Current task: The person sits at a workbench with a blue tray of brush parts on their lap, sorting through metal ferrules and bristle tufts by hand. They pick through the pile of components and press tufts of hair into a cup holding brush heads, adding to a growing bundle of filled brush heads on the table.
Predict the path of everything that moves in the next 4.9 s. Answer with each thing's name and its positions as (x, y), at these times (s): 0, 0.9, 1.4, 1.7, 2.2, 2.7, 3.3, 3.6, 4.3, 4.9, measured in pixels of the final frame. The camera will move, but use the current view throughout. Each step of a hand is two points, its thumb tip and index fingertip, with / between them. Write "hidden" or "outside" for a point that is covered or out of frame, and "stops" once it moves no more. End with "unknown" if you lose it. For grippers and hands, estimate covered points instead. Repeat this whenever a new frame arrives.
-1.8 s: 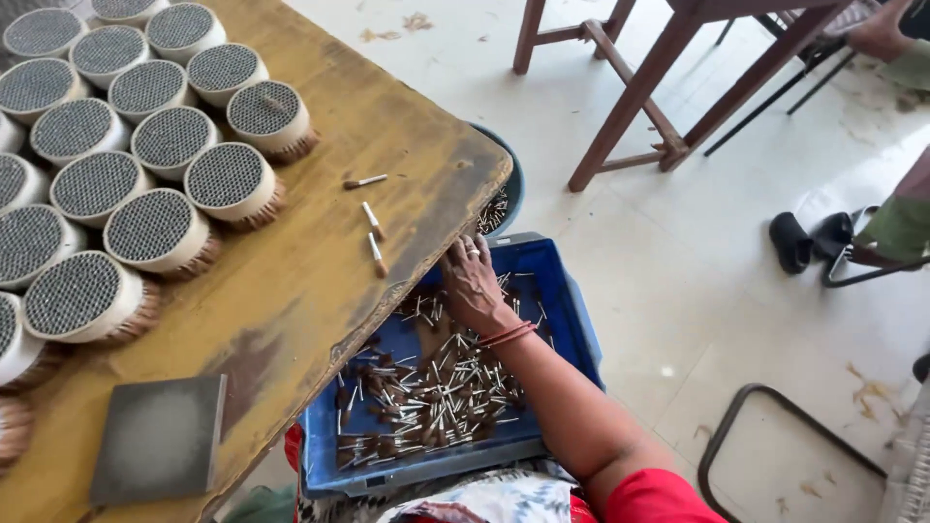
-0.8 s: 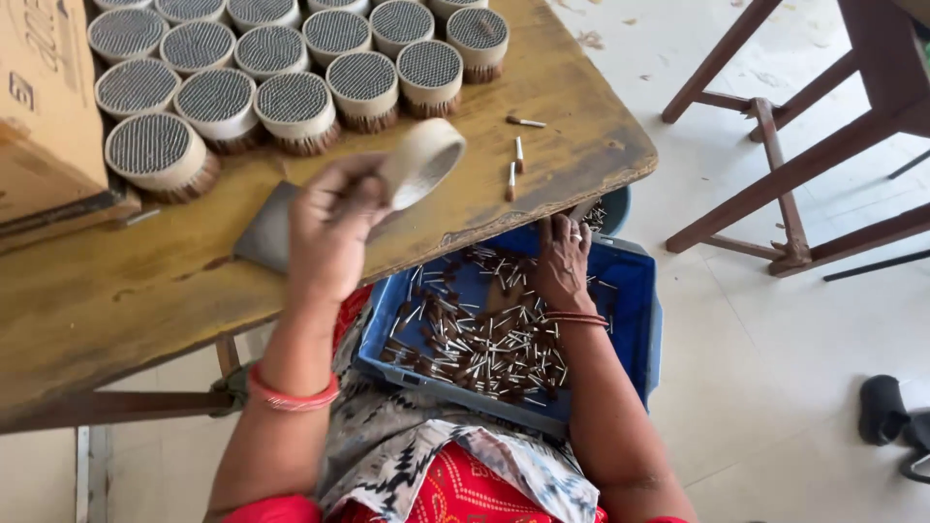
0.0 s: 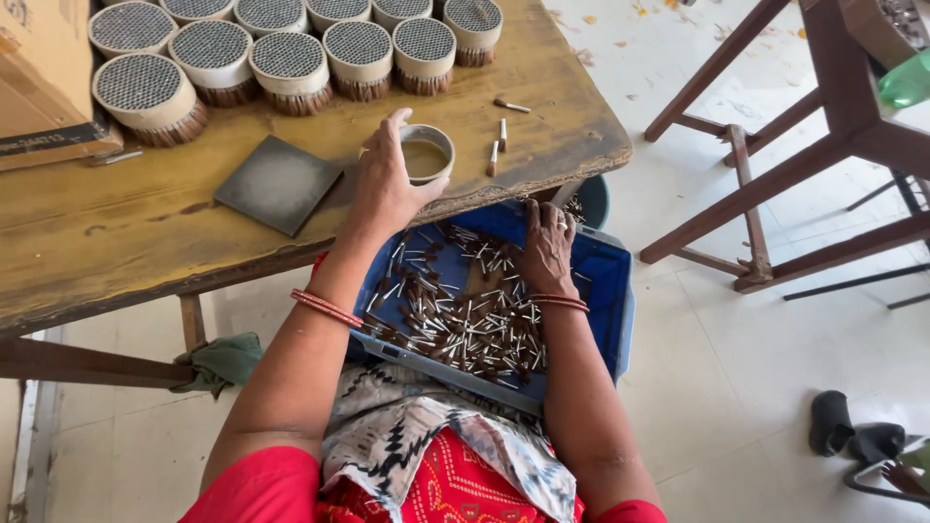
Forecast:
bunch of small brush heads: hidden hidden hidden hidden hidden hidden hidden hidden (469, 272) (446, 233)
left hand: (449, 185)/(406, 112) (474, 284)/(473, 273) (451, 246)/(445, 222) (448, 245)/(412, 207) (449, 248)/(423, 208) (459, 250)/(424, 209) (433, 292)/(438, 246) (426, 279)/(431, 251) (457, 272)/(457, 268) (463, 236)/(467, 240)
right hand: (505, 247)/(533, 197) (499, 253)/(517, 194) (534, 275)/(569, 246) (485, 298)/(497, 258) (467, 346)/(442, 331) (512, 315)/(533, 257) (461, 287)/(483, 232) (480, 324)/(477, 257) (480, 295)/(484, 265) (450, 270)/(465, 244)

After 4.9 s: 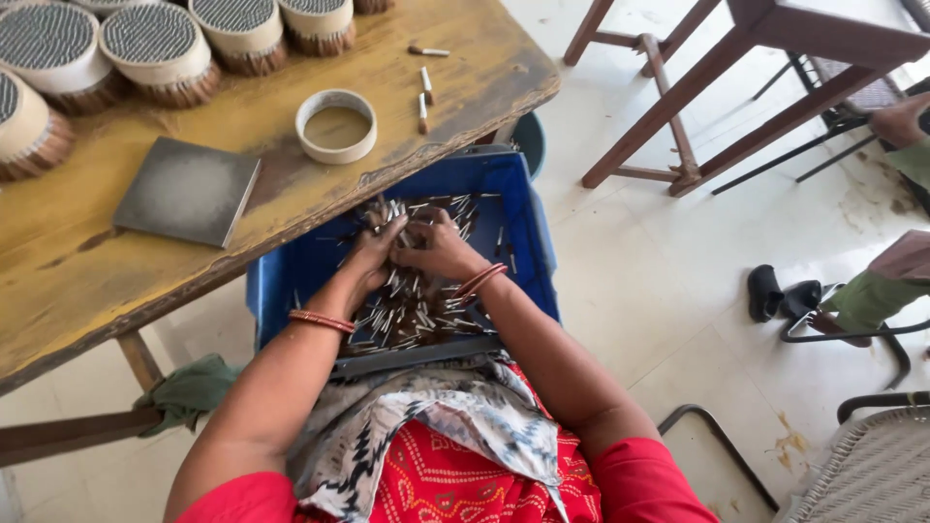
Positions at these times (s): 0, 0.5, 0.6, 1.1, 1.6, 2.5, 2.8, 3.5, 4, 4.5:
bunch of small brush heads: (387, 221) (424, 240) (423, 240) (425, 231) (414, 221) (426, 238) (429, 243) (429, 230) (408, 220) (421, 232)
left hand: (405, 221)/(411, 223) (437, 262)/(439, 251) (438, 249)/(440, 244) (440, 250)/(439, 228) (423, 210)/(426, 217) (449, 319)/(442, 288) (444, 266)/(439, 247) (450, 252)/(432, 220) (430, 214)/(431, 217) (443, 238)/(439, 227)
right hand: (399, 260)/(409, 228) (425, 250)/(420, 230) (433, 232)/(430, 214) (432, 231)/(438, 195) (428, 260)/(424, 239) (402, 290)/(395, 280) (436, 246)/(428, 234) (436, 234)/(435, 201) (430, 235)/(425, 220) (443, 225)/(437, 215)

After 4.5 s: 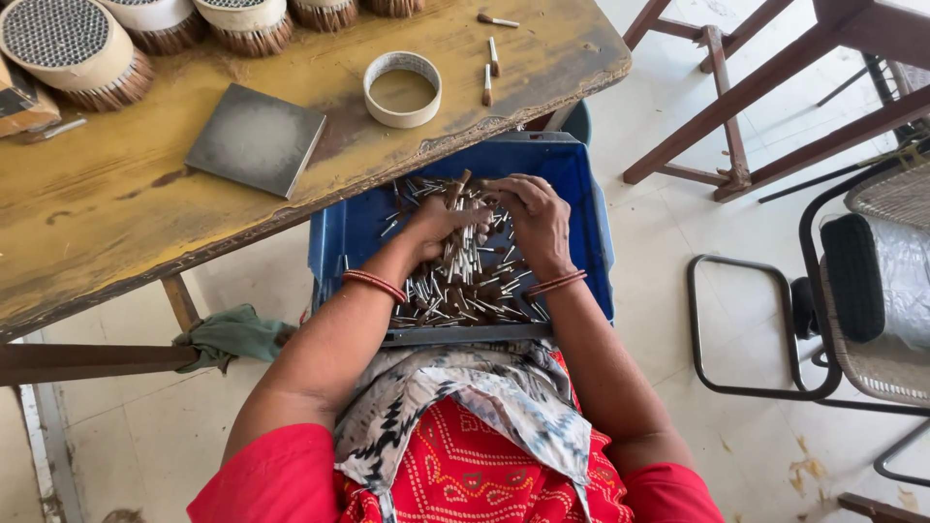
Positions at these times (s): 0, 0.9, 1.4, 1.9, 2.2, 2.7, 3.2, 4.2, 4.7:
bunch of small brush heads: (465, 208) (459, 200) (477, 205) (467, 199) (475, 203) (470, 198) (460, 197) (473, 206) (450, 189)
left hand: (487, 217)/(484, 205) (453, 173)/(461, 183) (493, 216)/(493, 199) (486, 197)/(480, 193) (493, 218)/(489, 201) (495, 211)/(498, 195) (480, 210)/(474, 197) (487, 220)/(482, 200) (467, 179)/(469, 171)
right hand: (494, 202)/(489, 191) (490, 230)/(473, 203) (460, 252)/(481, 166) (497, 201)/(496, 188) (477, 217)/(494, 179) (493, 198)/(491, 180) (468, 222)/(465, 194) (478, 218)/(482, 200) (472, 224)/(465, 200)

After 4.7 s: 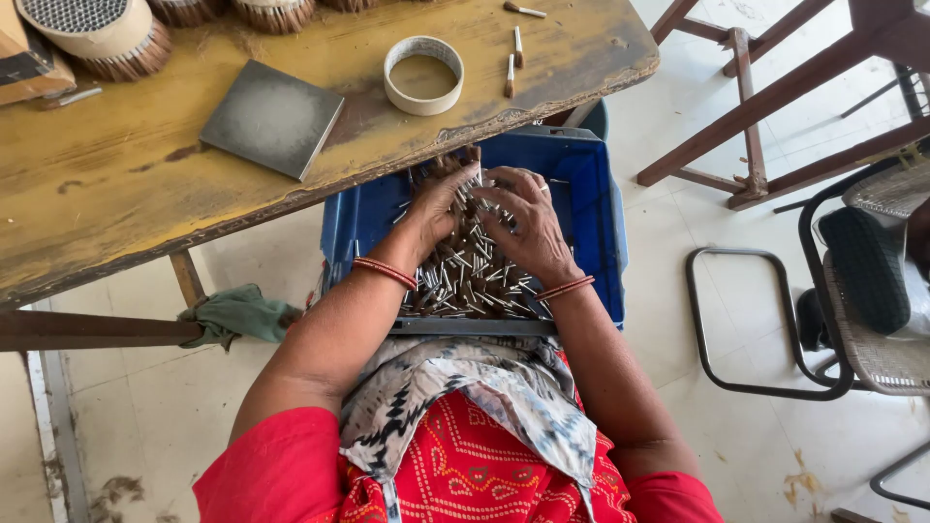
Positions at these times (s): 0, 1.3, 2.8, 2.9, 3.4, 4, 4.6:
bunch of small brush heads: (461, 177) hidden (468, 261) (468, 258) stops
left hand: (477, 168)/(478, 160) (488, 308)/(491, 287) (458, 288)/(474, 262) (460, 291)/(474, 267) (459, 288)/(469, 264) (456, 285)/(471, 262) (458, 280)/(471, 258)
right hand: (483, 213)/(477, 188) (433, 215)/(433, 220) (531, 171)/(551, 96) (526, 175)/(552, 99) (529, 162)/(569, 104) (527, 175)/(558, 125) (548, 158)/(545, 145)

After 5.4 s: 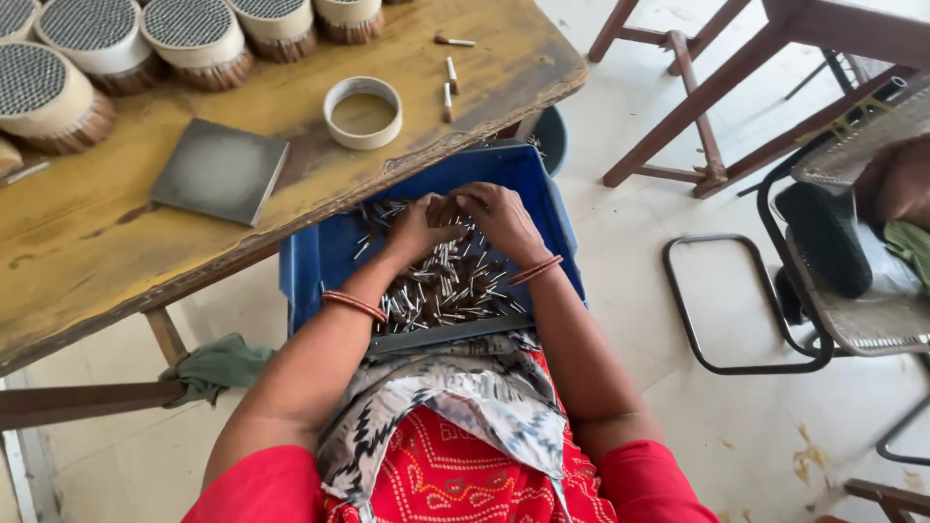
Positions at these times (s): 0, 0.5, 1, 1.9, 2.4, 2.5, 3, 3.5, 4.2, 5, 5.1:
bunch of small brush heads: (442, 214) (433, 226) (419, 218) (411, 205) (422, 218) (429, 216) (426, 213) (437, 224) (444, 215) (427, 207) (434, 209)
left hand: (465, 232)/(451, 213) (458, 229)/(442, 218) (436, 215)/(434, 209) (423, 187)/(423, 185) (443, 200)/(442, 194) (452, 216)/(454, 199) (446, 214)/(439, 202) (455, 243)/(464, 222) (456, 238)/(452, 210) (443, 196)/(447, 193) (445, 202)/(445, 193)
right hand: (456, 200)/(453, 193) (470, 201)/(473, 176) (722, 254)/(696, 211) (428, 252)/(409, 239) (420, 255)/(420, 218) (421, 255)/(421, 192) (449, 220)/(441, 206) (431, 248)/(428, 182) (472, 184)/(469, 175) (452, 218)/(453, 197) (438, 230)/(446, 183)

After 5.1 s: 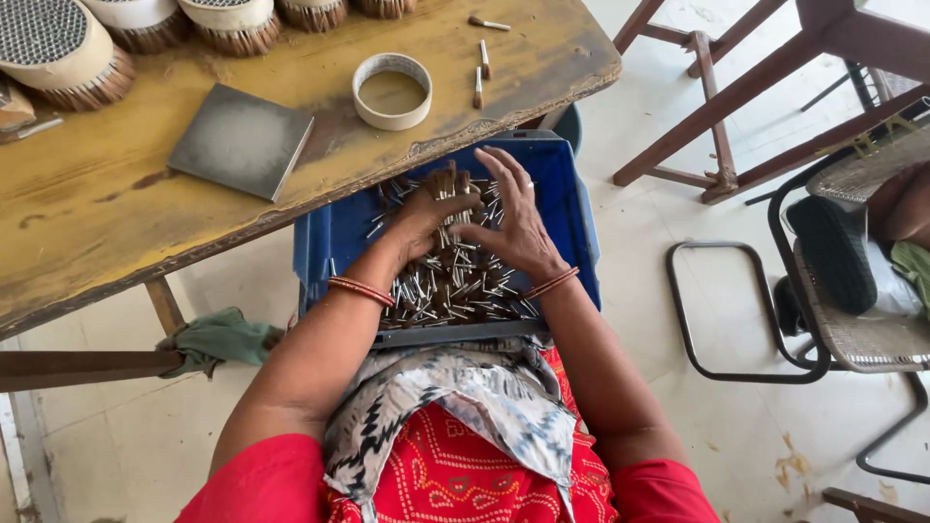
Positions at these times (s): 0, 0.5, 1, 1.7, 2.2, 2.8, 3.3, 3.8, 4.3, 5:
bunch of small brush heads: (453, 195) (427, 187) (437, 192) (454, 207) (453, 196) (466, 191) (471, 207) (447, 179) (461, 201) (467, 201)
left hand: (466, 188)/(466, 178) (446, 177)/(457, 178) (460, 181)/(464, 183) (478, 224)/(485, 197) (470, 213)/(474, 193) (482, 211)/(475, 189) (487, 206)/(477, 149) (470, 187)/(468, 174) (482, 216)/(480, 204) (479, 198)/(481, 184)
right hand: (459, 217)/(472, 169) (448, 243)/(443, 195) (454, 226)/(457, 192) (448, 248)/(457, 160) (476, 197)/(486, 161) (534, 169)/(539, 164) (508, 178)/(509, 168) (493, 180)/(497, 175) (548, 155)/(611, 123) (496, 180)/(490, 182)

